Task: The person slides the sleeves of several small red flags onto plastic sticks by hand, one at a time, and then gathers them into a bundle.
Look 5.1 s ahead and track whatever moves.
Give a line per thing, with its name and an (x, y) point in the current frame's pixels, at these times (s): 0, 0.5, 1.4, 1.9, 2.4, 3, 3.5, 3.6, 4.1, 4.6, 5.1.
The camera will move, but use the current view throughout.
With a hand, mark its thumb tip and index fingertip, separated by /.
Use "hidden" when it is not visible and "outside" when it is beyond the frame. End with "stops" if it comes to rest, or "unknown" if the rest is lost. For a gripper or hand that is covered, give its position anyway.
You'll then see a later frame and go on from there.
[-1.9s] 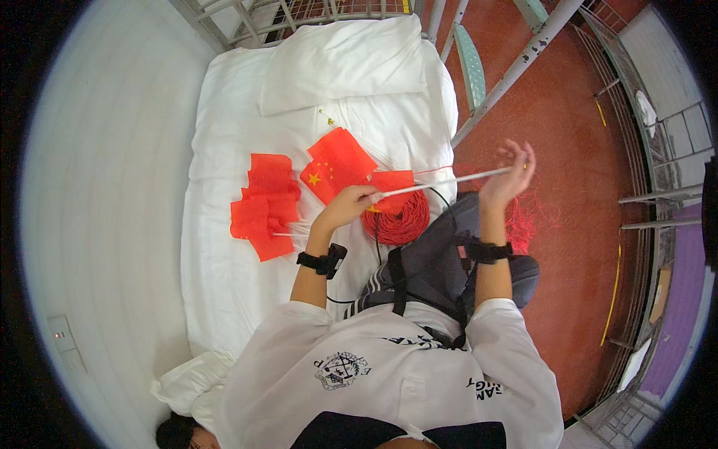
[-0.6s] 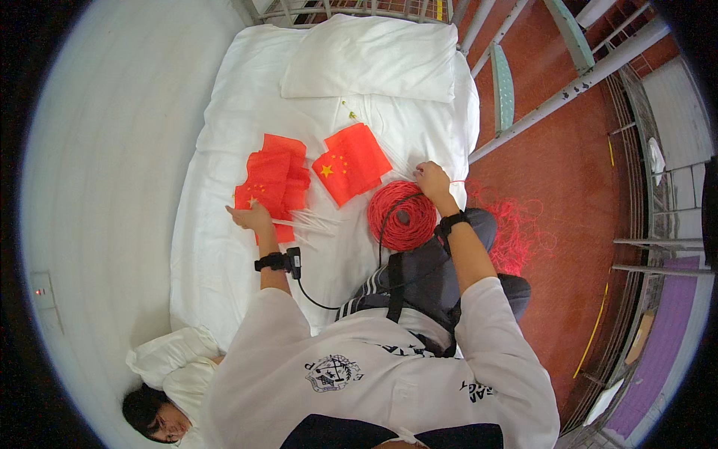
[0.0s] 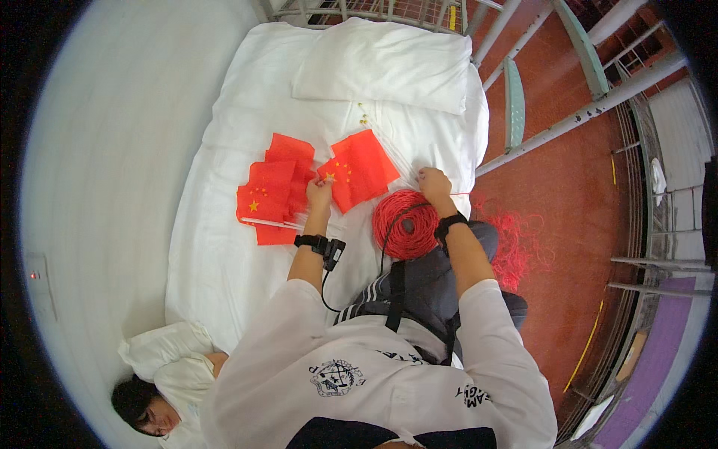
small red flag: (357, 171) (364, 168) (421, 179) (420, 190) (426, 192) (423, 208) (415, 210) (411, 213) (414, 227) (409, 220) (373, 180)
white plastic stick: hidden hidden (491, 195) (487, 196) (492, 196) (482, 204) (452, 197) (450, 201) (400, 189) (401, 179) (324, 190)
left hand: (330, 176)/(319, 175) (341, 173)/(337, 173) (399, 186)/(400, 184) (404, 188)/(407, 190) (408, 191)/(410, 191) (413, 214)/(411, 212) (405, 210)/(392, 199) (405, 209)/(391, 198) (442, 200)/(438, 179) (429, 174)/(422, 139) (332, 164)/(335, 160)
right hand: (420, 178)/(423, 175) (427, 181)/(429, 181) (432, 184)/(427, 182) (429, 185)/(425, 183) (432, 188)/(429, 185) (573, 189)/(578, 174) (518, 187)/(512, 187) (517, 191)/(513, 190) (436, 202)/(448, 164) (425, 207)/(434, 168) (426, 166)/(420, 163)

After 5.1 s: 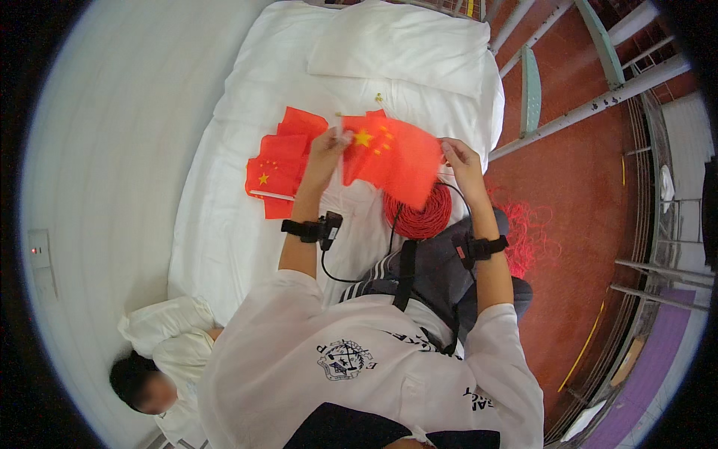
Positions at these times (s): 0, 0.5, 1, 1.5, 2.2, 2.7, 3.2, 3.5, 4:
small red flag: (392, 156) (291, 151) (285, 153) stops
small red flag: (379, 140) (379, 140) (372, 147) (401, 142) (457, 190) (456, 190) (455, 186) (448, 193) (432, 208)
white plastic stick: (341, 163) (300, 195) (294, 191) stops
white plastic stick: hidden hidden hidden (510, 174) (527, 184) (539, 191) (541, 190) (533, 171) (481, 183)
left hand: (350, 138)/(353, 135) (273, 164)/(253, 167) (347, 140)/(332, 142) (397, 144)/(397, 136) (439, 163)/(438, 163) (437, 164)/(438, 165) (439, 167)/(438, 167) (438, 175)/(437, 177) (438, 175)/(432, 176)
right hand: (444, 147)/(439, 144) (432, 160)/(436, 157) (437, 158)/(441, 157) (474, 161)/(471, 156) (484, 168)/(482, 166) (483, 170)/(483, 170) (480, 169)/(481, 170) (466, 171)/(467, 172) (580, 183)/(592, 178)

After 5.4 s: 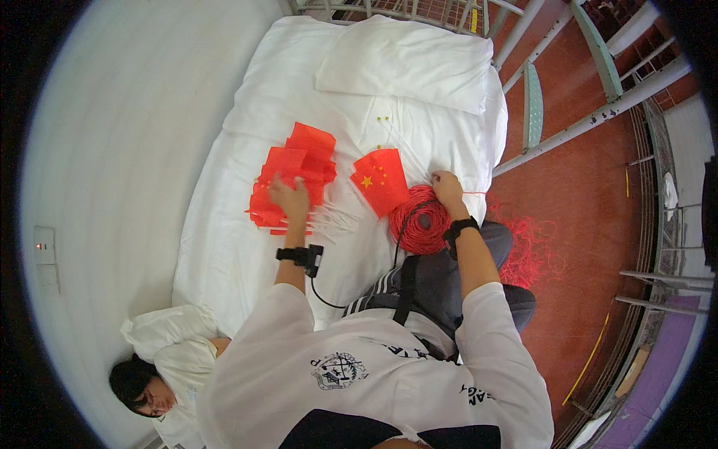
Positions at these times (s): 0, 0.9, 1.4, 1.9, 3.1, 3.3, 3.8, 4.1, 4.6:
small red flag: (380, 180) (417, 178) (440, 198) (436, 204) (428, 212) (433, 213) (433, 212) (438, 223) (334, 171)
white plastic stick: hidden (537, 186) (521, 197) (528, 196) (520, 198) (510, 192) (476, 203) (428, 198) (332, 206)
left hand: (308, 179)/(287, 172) (419, 165)/(420, 162) (441, 187)/(441, 187) (438, 189)/(441, 191) (438, 196)/(440, 199) (440, 202)/(442, 201) (449, 202)/(450, 198) (457, 198)/(459, 195) (289, 158)/(294, 152)
right hand: (436, 179)/(437, 176) (499, 177)/(499, 175) (492, 188)/(490, 187) (496, 188)/(495, 186) (486, 197)/(487, 194) (465, 202)/(467, 193) (544, 198)/(524, 177) (468, 195)/(473, 168) (401, 202)/(404, 184)

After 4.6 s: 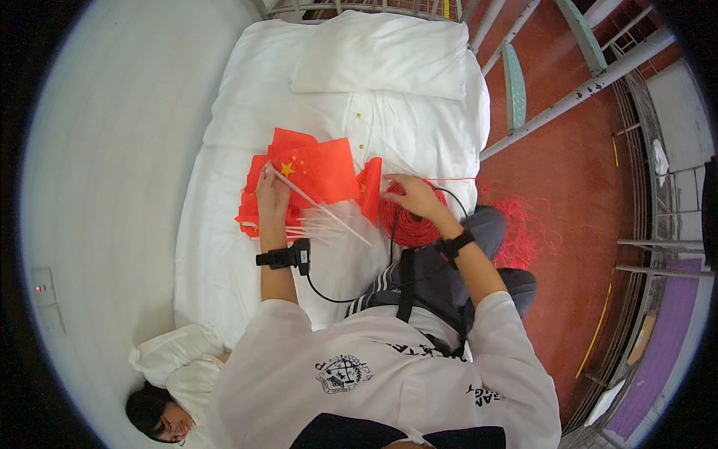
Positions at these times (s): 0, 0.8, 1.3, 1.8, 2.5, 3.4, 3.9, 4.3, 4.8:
small red flag: (317, 172) (270, 185) stops
small red flag: (370, 187) (374, 174) (385, 165) (386, 154) (422, 188) (432, 212) (435, 211) (434, 223) (345, 209)
white plastic stick: (320, 208) (285, 212) stops
white plastic stick: hidden hidden hidden hidden (494, 167) (511, 174) (491, 184) (451, 204) (333, 188)
left hand: (271, 164)/(274, 157) (366, 175)/(365, 177) (368, 172)/(374, 178) (366, 152)/(368, 155) (408, 169)/(409, 165) (426, 189)/(429, 186) (431, 191)/(434, 183) (449, 204)/(452, 197) (326, 156)/(335, 153)
right hand: (389, 195)/(390, 177) (392, 176)/(393, 161) (411, 163)/(406, 150) (414, 166)/(416, 164) (471, 164)/(473, 160) (482, 178)/(485, 175) (499, 184)/(521, 168) (526, 190)/(504, 163) (375, 195)/(373, 187)

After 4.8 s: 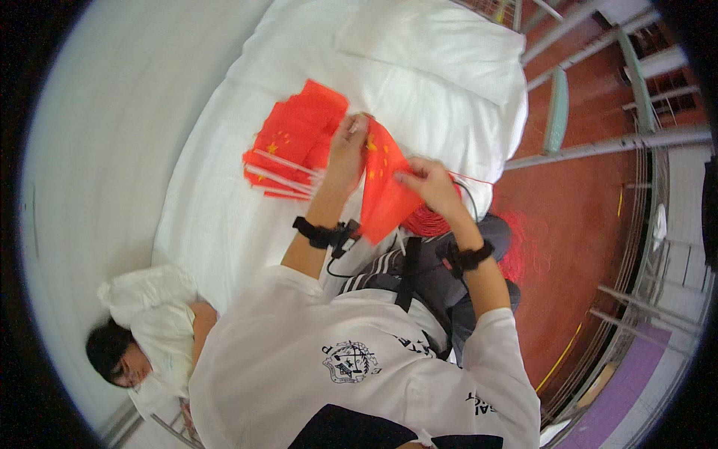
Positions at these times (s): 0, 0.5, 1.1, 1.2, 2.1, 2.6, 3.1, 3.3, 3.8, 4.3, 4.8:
small red flag: (286, 137) (286, 137) (292, 139) (293, 137) (410, 114) hidden hidden hidden hidden hidden hidden
small red flag: (386, 182) (325, 123) (441, 100) (440, 113) (425, 117) hidden hidden hidden hidden hidden hidden
white plastic stick: (295, 167) (295, 167) (317, 170) (319, 169) (440, 157) hidden hidden hidden hidden hidden hidden
white plastic stick: (361, 157) (340, 164) (462, 146) (464, 150) (445, 154) hidden hidden hidden hidden hidden hidden
pile of red flags on sticks: (296, 139) (296, 139) (296, 139) (296, 139) (296, 139) (298, 141) (308, 131) (312, 128) (351, 102) stops
bundle of red flags on sticks: hidden hidden hidden hidden hidden (433, 139) (431, 140) (437, 142) (446, 140) (460, 109) (453, 119)
left hand: (363, 122)/(372, 121) (290, 142)/(293, 141) (307, 159)/(300, 172) (308, 159)/(301, 171) (318, 162)/(303, 175) (295, 172)/(280, 175) (316, 151)/(301, 150) (316, 154)/(297, 162) (372, 126)/(356, 112) (437, 129)/(445, 138) (447, 149)/(451, 158)
right hand: (401, 176)/(400, 167) (353, 175)/(359, 172) (455, 149)/(447, 150) (457, 156)/(449, 157) (434, 166)/(429, 173) (436, 173)/(433, 178) (435, 175)/(432, 179) (443, 179)/(438, 183) (447, 176)/(443, 177) (451, 148)/(443, 148) (445, 157)/(436, 156)

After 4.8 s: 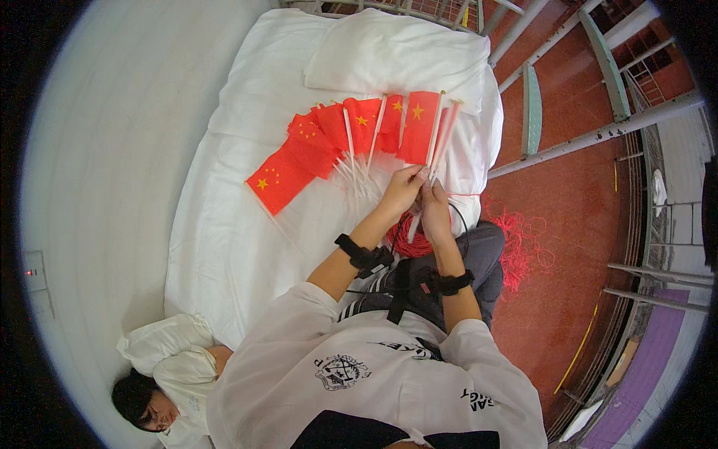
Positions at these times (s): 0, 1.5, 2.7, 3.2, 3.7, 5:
bundle of red flags on sticks: (427, 140) (412, 136) (470, 148) (428, 143) (426, 149) (452, 148)
left hand: (426, 171)/(431, 179) (427, 158)/(433, 166) (386, 167)/(378, 169) (422, 181)/(414, 185) (425, 186)/(413, 189) (364, 172)/(354, 171)
right hand: (425, 179)/(416, 179) (439, 200)/(421, 199) (457, 190)/(453, 193) (421, 188)/(414, 186) (423, 197)/(420, 195) (450, 195)/(445, 200)

